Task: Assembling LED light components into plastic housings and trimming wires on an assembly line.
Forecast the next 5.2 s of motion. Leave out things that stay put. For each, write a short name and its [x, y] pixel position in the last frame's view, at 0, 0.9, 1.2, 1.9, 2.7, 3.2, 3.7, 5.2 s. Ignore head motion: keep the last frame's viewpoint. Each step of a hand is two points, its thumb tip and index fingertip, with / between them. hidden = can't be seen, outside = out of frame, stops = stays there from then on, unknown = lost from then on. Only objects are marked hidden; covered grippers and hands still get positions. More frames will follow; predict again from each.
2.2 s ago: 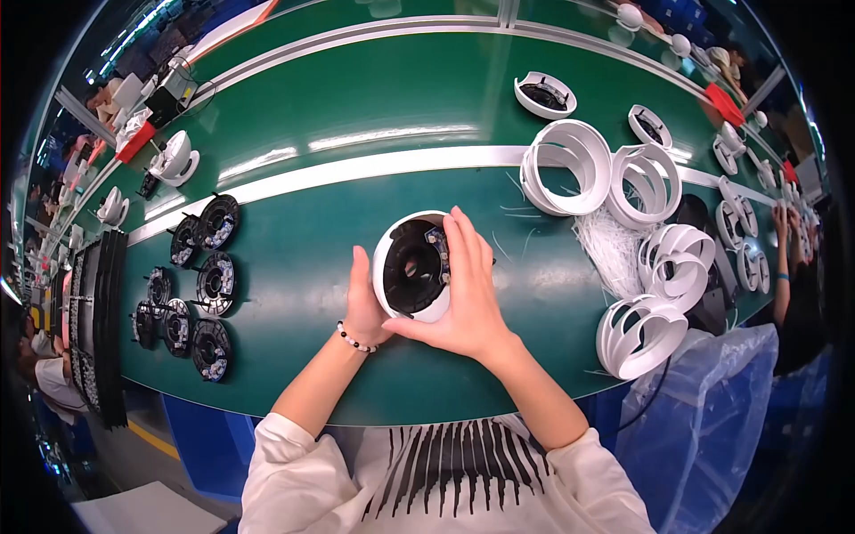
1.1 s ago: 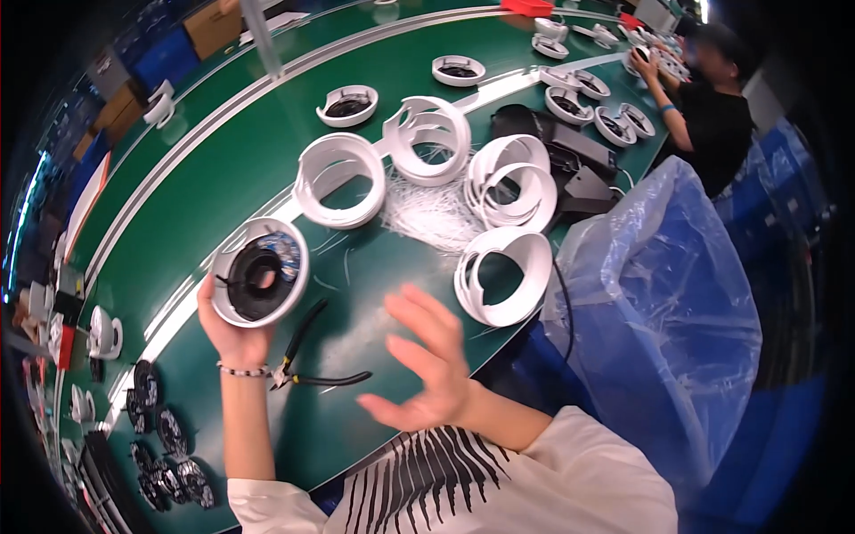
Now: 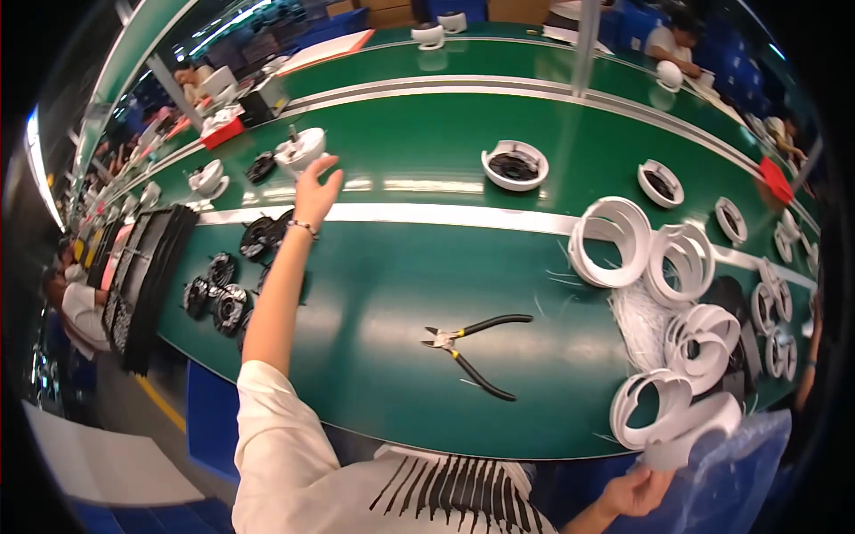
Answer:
white plastic housing ring: [692, 431] [518, 315] [516, 334] [514, 295] [518, 288] [463, 293] [451, 298] [483, 232]
black LED disc: [285, 230] [375, 222] [419, 249] [433, 281] [427, 270] [447, 292] [446, 295] [483, 227]
left hand: [339, 172]/[334, 159] [364, 215]/[360, 205] [402, 242]/[404, 235] [418, 275]/[419, 263] [413, 273]/[410, 258] [384, 269]/[463, 276] [411, 274]/[458, 275] [431, 193]/[476, 212]
right hand: [649, 463]/[658, 450] [505, 362]/[508, 355] [491, 374]/[507, 333] [490, 329]/[547, 262] [502, 304]/[548, 253] [437, 340]/[507, 264] [425, 355]/[493, 266] [448, 341]/[509, 279]

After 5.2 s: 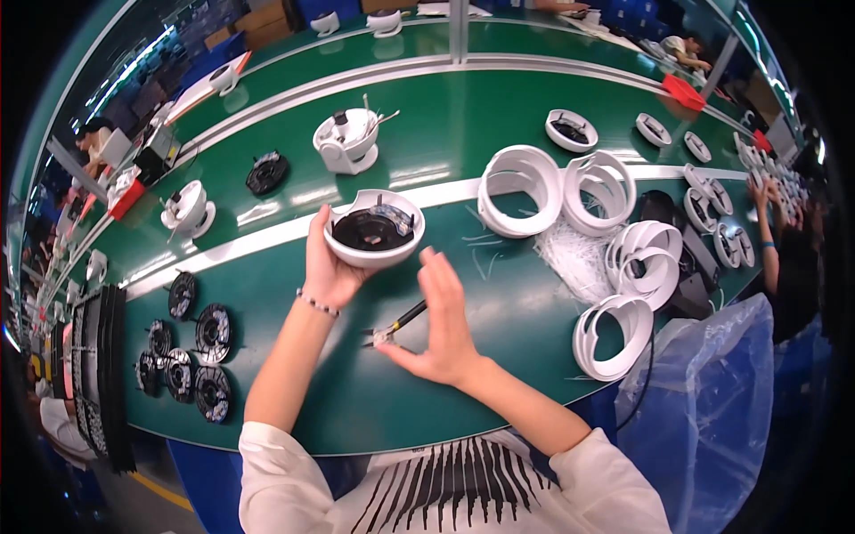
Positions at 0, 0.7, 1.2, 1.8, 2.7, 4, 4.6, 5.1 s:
white plastic housing ring: [375, 232] [584, 135] stops
black LED disc: [373, 228] [584, 135] stops
black and yellow wire cutters: [390, 334] [390, 334] [401, 335] [436, 260] [468, 218] [469, 264] [489, 298] [532, 293]
white camera body with wires: [347, 140] [347, 140] [396, 127] [366, 131] [382, 211] [448, 232] [448, 106] [521, 108]
black LED disc: [267, 174] [267, 174] [267, 174] [267, 174] [267, 174] [267, 174] [357, 149] [417, 138]
left hand: [324, 204]/[376, 208] [397, 141]/[399, 147] [361, 121]/[364, 128] [338, 159]/[334, 131] [365, 224]/[345, 168] [367, 245]/[360, 209] [400, 125]/[408, 120] [457, 113]/[448, 120]
right hand: [384, 345]/[422, 268] [420, 373]/[417, 313] [431, 364]/[426, 324] [448, 304]/[463, 261] [462, 249]/[484, 217] [469, 294]/[465, 270] [527, 330]/[460, 310] [559, 339]/[499, 313]

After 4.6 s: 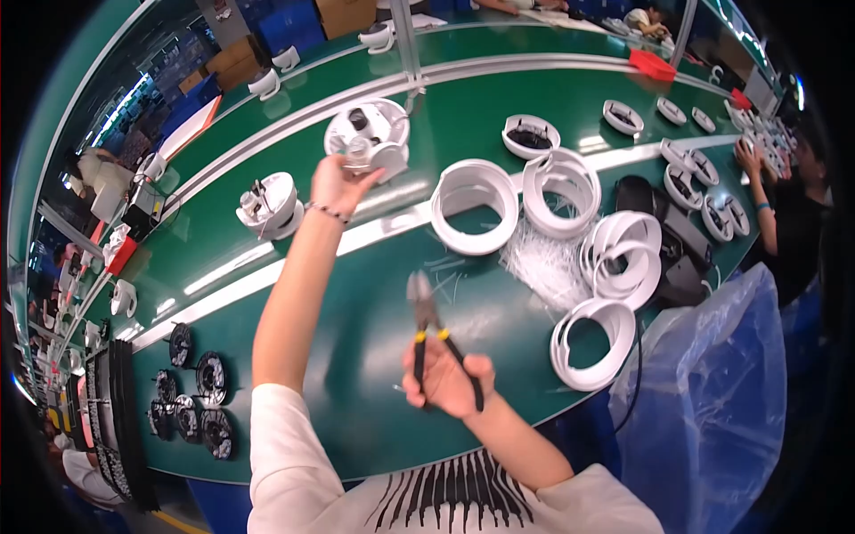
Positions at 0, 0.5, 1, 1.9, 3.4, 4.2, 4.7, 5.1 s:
black and yellow wire cutters: [429, 328] [479, 325] [474, 315] [454, 305] [415, 310] [421, 310] [407, 318] [397, 355]
white camera body with wires: [367, 138] [561, 125] stops
white camera body with wires: [270, 206] [270, 206] [270, 206] [270, 206] [376, 227] [395, 237] [349, 205] [323, 179]
black LED disc: [327, 175] [371, 160] [397, 183] [260, 322] stops
left hand: [345, 157]/[355, 149] [408, 131]/[401, 139] [393, 175]/[383, 154] [263, 229]/[256, 222] [335, 248]/[323, 203] [348, 250]/[342, 205] [315, 226]/[307, 197] [326, 182]/[326, 179]
right hand: [480, 354]/[410, 340] [520, 358]/[450, 339] [515, 349]/[454, 329] [500, 337]/[435, 323] [412, 349]/[429, 311] [415, 347]/[433, 313] [406, 358]/[426, 314] [407, 382]/[420, 336]

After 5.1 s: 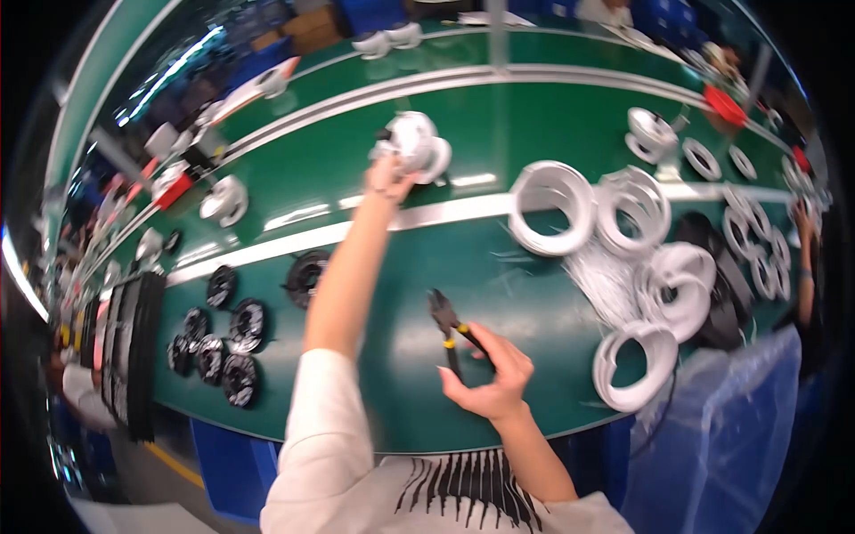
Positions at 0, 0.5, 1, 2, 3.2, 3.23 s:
black and yellow wire cutters: [454, 332] [558, 319] [531, 389] [505, 363] [458, 313] [452, 308]
white camera body with wires: [410, 148] [534, 129] stops
thin white cable tie offcut: [452, 370] [452, 370] [529, 302] [532, 289] hidden hidden
left hand: [411, 153]/[411, 150] [444, 294]/[449, 270] [519, 309]/[515, 301] [506, 296]/[509, 266] [363, 297]/[367, 280] [351, 298]/[353, 281]
right hand: [456, 362]/[482, 319] [523, 360]/[556, 307] [511, 409]/[544, 362] [491, 400]/[520, 354] [470, 354]/[479, 309] [464, 345]/[471, 301]

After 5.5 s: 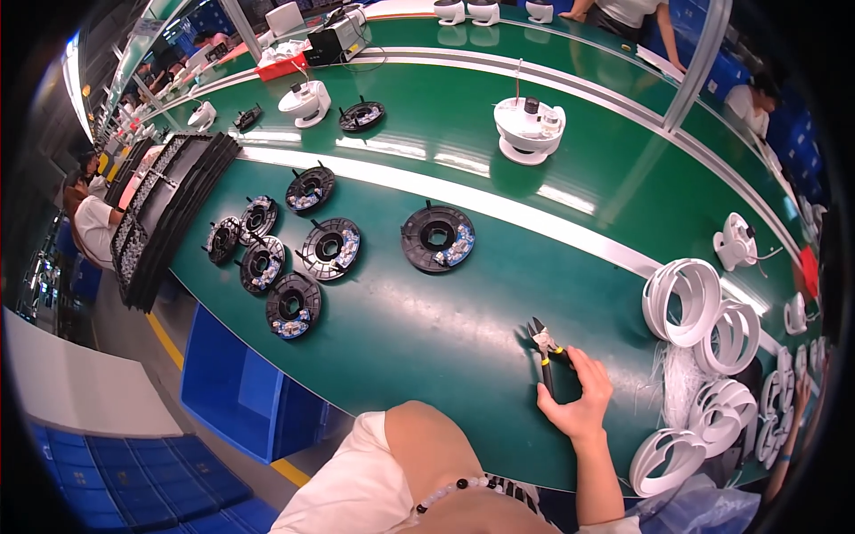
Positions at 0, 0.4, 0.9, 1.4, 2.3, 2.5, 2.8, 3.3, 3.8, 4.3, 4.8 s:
black and yellow wire cutters: [549, 351] [548, 351] [545, 348] [588, 343] [612, 329] [606, 334] [611, 335] [598, 339] [595, 338] [612, 343] [586, 368]
white camera body with wires: [529, 129] [529, 129] [529, 129] [568, 137] [572, 306] [577, 315] [583, 325] [582, 321] [585, 325] [584, 319] [609, 183]
right hand: [547, 386]/[571, 350] [546, 386]/[571, 350] [536, 383]/[564, 349] [574, 376]/[615, 345] [601, 364]/[638, 336] [596, 368]/[632, 340] [601, 365]/[634, 340] [586, 373]/[619, 344] [579, 376]/[608, 342] [590, 379]/[619, 343] [573, 393]/[610, 361]

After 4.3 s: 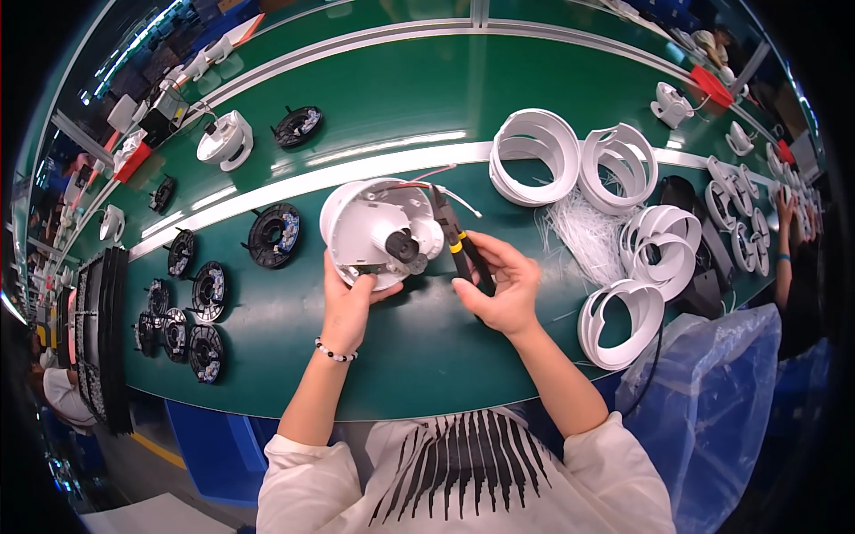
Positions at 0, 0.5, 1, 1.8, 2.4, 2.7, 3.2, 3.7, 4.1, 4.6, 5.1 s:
black and yellow wire cutters: [456, 238] [433, 276] [452, 271] [434, 287] [437, 280] [429, 267] [474, 221] [466, 218] [465, 215] [461, 222] [468, 248]
white camera body with wires: [381, 232] [381, 99] [506, 79] stops
white camera body with wires: [226, 139] [226, 139] [226, 139] [226, 139] [275, 104] [285, 101] [397, 179] [425, 221] [436, 221] [443, 228] [383, 179]
black LED disc: [298, 127] [298, 127] [317, 104] [204, 235] [213, 242] stops
left hand: [370, 276]/[354, 236] [379, 115]/[390, 119] [363, 102]/[351, 100] [224, 246]/[211, 241] [291, 110]/[291, 121] [304, 117]/[298, 113] [355, 241]/[343, 187] [370, 260]/[349, 198] [367, 261]/[350, 195] [376, 256]/[368, 206] [337, 224]/[315, 181]
right hand: [452, 283]/[465, 234] [440, 305]/[450, 257] [457, 297]/[472, 251] [446, 311]/[448, 268] [449, 303]/[454, 264] [447, 294]/[455, 252] [481, 260]/[505, 215] [475, 257]/[498, 214] [474, 258]/[494, 213] [468, 264]/[488, 220] [469, 283]/[500, 230]

